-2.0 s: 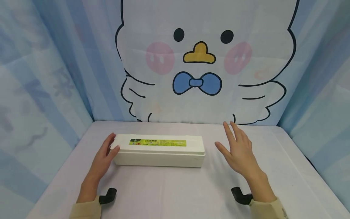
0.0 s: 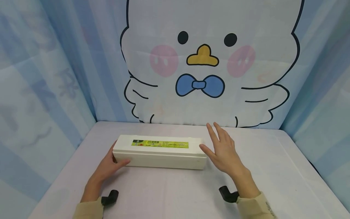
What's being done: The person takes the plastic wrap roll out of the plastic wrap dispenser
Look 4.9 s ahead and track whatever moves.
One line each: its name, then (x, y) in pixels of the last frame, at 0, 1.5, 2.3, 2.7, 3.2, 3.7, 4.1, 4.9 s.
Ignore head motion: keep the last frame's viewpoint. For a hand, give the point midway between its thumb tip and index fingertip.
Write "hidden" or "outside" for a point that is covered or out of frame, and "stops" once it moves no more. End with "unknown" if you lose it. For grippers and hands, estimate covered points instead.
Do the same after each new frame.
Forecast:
white dispenser lid with green label: (160, 145) (160, 145) (160, 145) (159, 145) (159, 144) (162, 139) (173, 133) (192, 134)

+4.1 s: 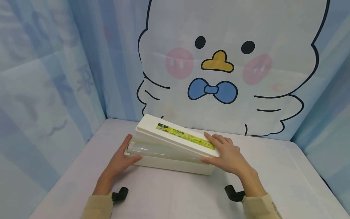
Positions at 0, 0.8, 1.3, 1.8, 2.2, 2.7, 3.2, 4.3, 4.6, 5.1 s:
white dispenser lid with green label: (183, 136) (201, 138) (210, 137) (225, 140) (231, 142) (238, 145) (246, 149) (254, 161) (256, 163) (257, 165)
right hand: (203, 145) (222, 148) (229, 148) (244, 153) (249, 156) (257, 159) (264, 163) (270, 172) (271, 175) (273, 177)

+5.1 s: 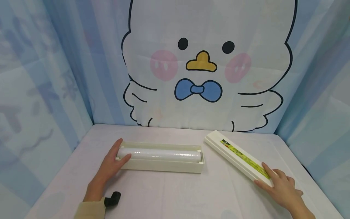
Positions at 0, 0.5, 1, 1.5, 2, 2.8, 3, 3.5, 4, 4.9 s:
right hand: (259, 170) (262, 171) (263, 173) (261, 176) (260, 178) (255, 165) (252, 162) (238, 153) (226, 147) (210, 141)

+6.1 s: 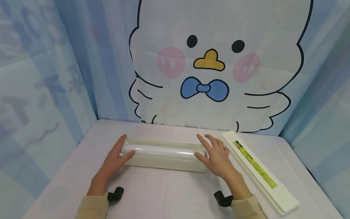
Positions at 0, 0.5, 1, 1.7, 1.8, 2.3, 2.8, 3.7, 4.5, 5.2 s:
right hand: (197, 144) (194, 145) (190, 148) (190, 151) (190, 152) (191, 155) (191, 155) (192, 152) (189, 152) (184, 156)

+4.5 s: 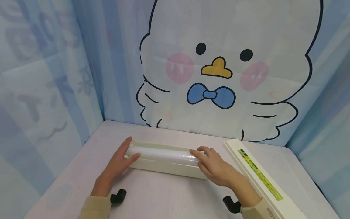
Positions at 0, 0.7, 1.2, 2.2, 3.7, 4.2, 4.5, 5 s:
plastic wrap roll: (168, 155) (167, 155) (167, 155) (177, 145) (207, 145) (212, 145) (216, 146) (226, 150)
right hand: (194, 157) (188, 161) (187, 161) (199, 156) (222, 159) (228, 162) (233, 163) (241, 168)

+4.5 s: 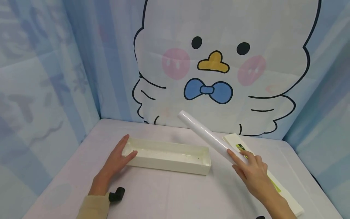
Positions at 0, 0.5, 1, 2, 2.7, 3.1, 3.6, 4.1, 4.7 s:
plastic wrap roll: (213, 142) (223, 146) (225, 151) (228, 160) (229, 162) (227, 163) stops
right hand: (231, 159) (238, 164) (239, 169) (242, 174) (242, 178) (240, 182) (239, 184) stops

